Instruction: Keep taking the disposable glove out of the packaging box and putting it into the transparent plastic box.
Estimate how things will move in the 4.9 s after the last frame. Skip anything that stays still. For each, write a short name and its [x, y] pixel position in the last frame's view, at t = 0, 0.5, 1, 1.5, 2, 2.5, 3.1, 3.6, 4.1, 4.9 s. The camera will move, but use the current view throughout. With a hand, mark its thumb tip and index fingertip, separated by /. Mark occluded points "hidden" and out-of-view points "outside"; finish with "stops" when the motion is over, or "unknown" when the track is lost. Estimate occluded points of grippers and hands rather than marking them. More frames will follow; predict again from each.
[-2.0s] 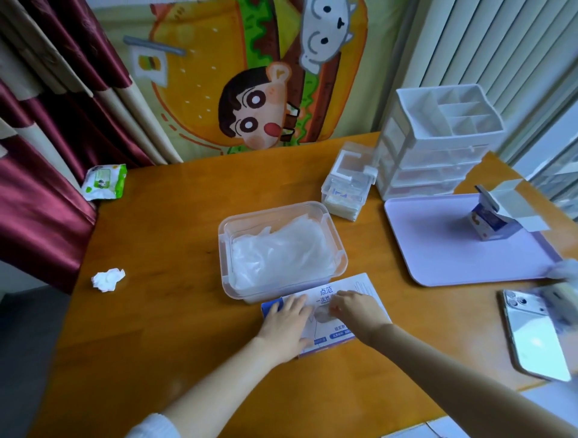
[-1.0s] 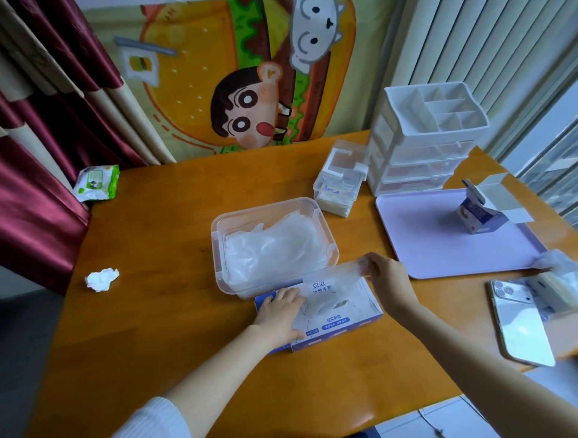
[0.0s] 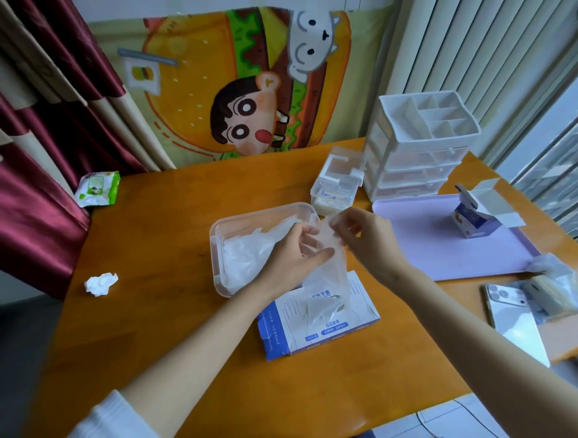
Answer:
clear disposable glove: [325, 266] [311, 280] [282, 266] [271, 252] [273, 236] [263, 168] [262, 235] [271, 251] [272, 257] [268, 249]
left hand: [331, 245]/[321, 232] [297, 229]/[300, 231] [247, 205]/[263, 211] [238, 228]/[247, 226] [252, 213]/[250, 208] [227, 159]/[224, 159] [226, 252]/[240, 253] [257, 279]/[258, 246] [238, 283]/[262, 250] [299, 299]/[313, 291]
right hand: [332, 220]/[333, 227] [308, 244]/[317, 246] [282, 233]/[297, 243] [295, 233]/[294, 234] [282, 227]/[280, 228] [308, 160]/[288, 151] [280, 261]/[264, 256] [272, 264]/[263, 244] [287, 271]/[274, 243] [315, 303]/[314, 301]

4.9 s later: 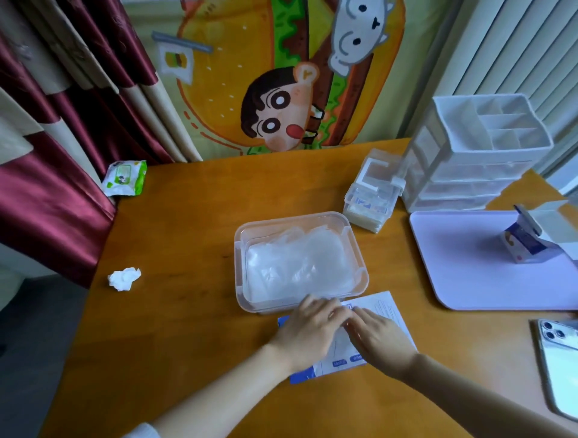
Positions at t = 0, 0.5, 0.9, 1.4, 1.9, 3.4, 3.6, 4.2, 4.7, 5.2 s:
clear disposable glove: [353, 329] [353, 329] [351, 325] [358, 327] [353, 325] [379, 302] [351, 289] [341, 280] [326, 237] [314, 206]
left hand: [331, 323]/[348, 317] [332, 356]/[334, 318] [331, 355]/[334, 316] [332, 358]/[334, 320] [350, 327]/[343, 333] [375, 284]/[376, 276] [342, 265]/[345, 275] [327, 257]/[315, 225] [301, 200]/[303, 205] [276, 249]/[278, 248]
right hand: [346, 327]/[346, 325] [356, 337]/[351, 339] [363, 306]/[359, 316] [368, 320]/[373, 324] [364, 313]/[369, 332] [378, 263]/[377, 283] [396, 269]/[379, 251] [354, 252]/[352, 268] [349, 208]/[351, 208] [353, 232]/[331, 232]

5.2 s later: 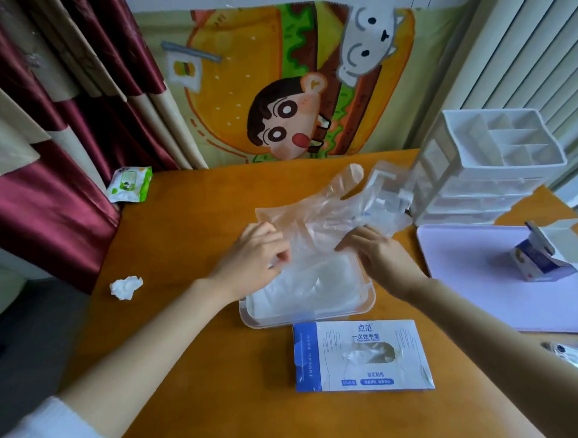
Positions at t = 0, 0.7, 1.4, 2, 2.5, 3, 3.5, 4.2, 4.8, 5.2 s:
blue and white glove packaging box: [361, 355] [361, 355] [361, 355] [361, 355] [361, 355] [361, 355] [361, 355] [341, 360] stops
clear disposable glove: [321, 221] [318, 251] [300, 265] [302, 277] [302, 276] [302, 277] [303, 272] [303, 272] hidden hidden
clear disposable glove: hidden hidden hidden hidden hidden hidden hidden [337, 356] [382, 323] [378, 343]
left hand: [282, 264]/[283, 264] [286, 257]/[285, 256] [253, 270]/[277, 261] [284, 307]/[291, 267] [284, 284]/[283, 266] [267, 301]/[283, 270] [312, 298]/[325, 282] [325, 381]/[322, 335] [321, 380]/[320, 333] [377, 311]/[373, 311]
right hand: [361, 249]/[338, 248] [283, 265]/[287, 230] [290, 289]/[290, 288] [313, 304]/[305, 266] [310, 289]/[300, 261] [319, 297]/[308, 264] [339, 305]/[340, 307] [343, 344]/[344, 350] [410, 288]/[403, 298] [368, 295]/[366, 299]

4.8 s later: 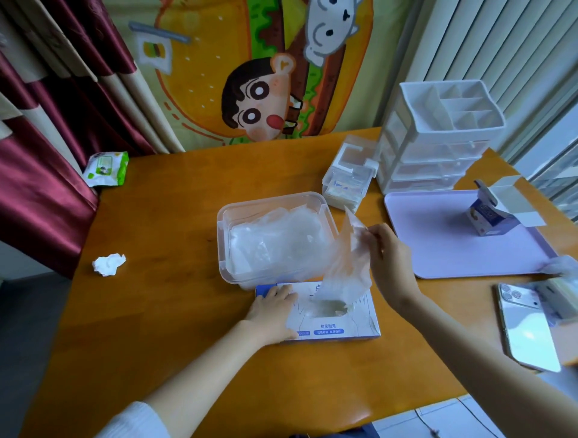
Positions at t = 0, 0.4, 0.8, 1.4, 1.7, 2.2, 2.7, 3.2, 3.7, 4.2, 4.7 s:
clear disposable glove: [347, 266] [342, 280] [299, 238] [291, 151] [280, 203] [268, 225] [279, 241] [278, 244] [281, 236] [281, 236] hidden
left hand: [298, 328]/[297, 290] [338, 249]/[336, 253] [292, 210]/[293, 215] [271, 144]/[278, 125] [239, 221]/[235, 204] [232, 226]/[232, 215] [253, 266]/[262, 239] [248, 265]/[263, 242] [281, 243]/[288, 228] [298, 321]/[303, 294] [300, 323]/[303, 296]
right hand: [369, 233]/[363, 242] [331, 239]/[330, 243] [290, 286]/[312, 233] [327, 167]/[322, 160] [287, 230]/[285, 229] [278, 234]/[276, 228] [288, 257]/[281, 229] [294, 259]/[283, 233] [298, 253]/[294, 251] [321, 321]/[310, 316] [342, 293]/[336, 293]

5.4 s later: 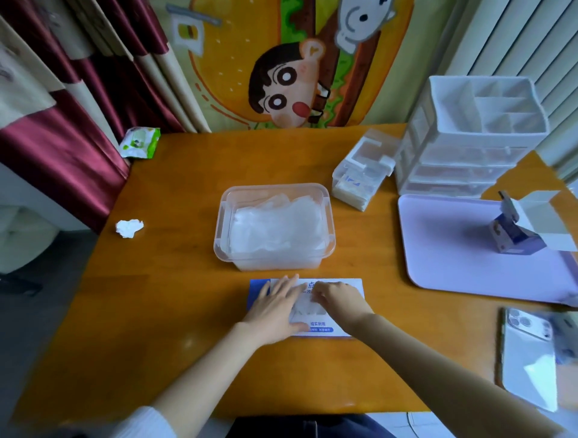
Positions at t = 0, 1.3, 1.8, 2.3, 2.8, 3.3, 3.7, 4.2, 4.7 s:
blue and white glove packaging box: [307, 307] [289, 308] stops
clear disposable glove: [310, 304] [278, 267] [262, 244] [289, 246] [295, 214] [273, 176] [270, 213] [278, 227] [278, 226]
left hand: [308, 320]/[306, 278] [289, 261]/[280, 240] [252, 227]/[249, 217] [290, 221]/[283, 179] [282, 183]/[275, 183] [242, 212]/[244, 208] [242, 236]/[256, 236] [264, 251]/[270, 218] [255, 231]/[258, 207]
right hand: [317, 292]/[316, 293] [281, 232]/[279, 247] [246, 293]/[276, 243] [303, 235]/[305, 235] [326, 189]/[322, 184] [313, 208]/[291, 197] [281, 247]/[276, 236] [282, 251]/[273, 218] [284, 242]/[285, 217]

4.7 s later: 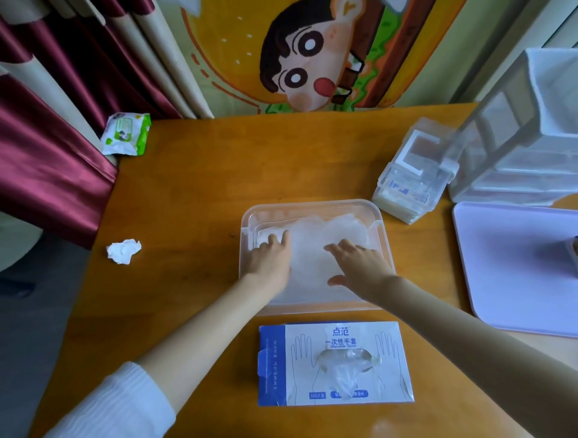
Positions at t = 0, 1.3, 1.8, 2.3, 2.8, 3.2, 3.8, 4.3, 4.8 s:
blue and white glove packaging box: [335, 363] [335, 363] [335, 363] [337, 364] [338, 368] [345, 397] [350, 418] stops
clear disposable glove: [344, 368] [344, 368] [344, 368] [344, 348] [368, 344] [395, 322] [352, 339] [348, 325] [338, 365]
left hand: [284, 259]/[286, 226] [272, 278]/[298, 251] [315, 278]/[329, 261] [325, 390]/[327, 329] [328, 389]/[331, 327] [327, 348]/[339, 327] [347, 294]/[337, 301] [304, 301]/[307, 305] [353, 301]/[356, 296]
right hand: [324, 275]/[321, 240] [330, 279]/[319, 247] [343, 301]/[345, 303] [366, 346]/[365, 355] [409, 313]/[402, 335] [436, 285]/[432, 315] [376, 352]/[375, 281] [407, 295]/[389, 313] [378, 334]/[366, 317]

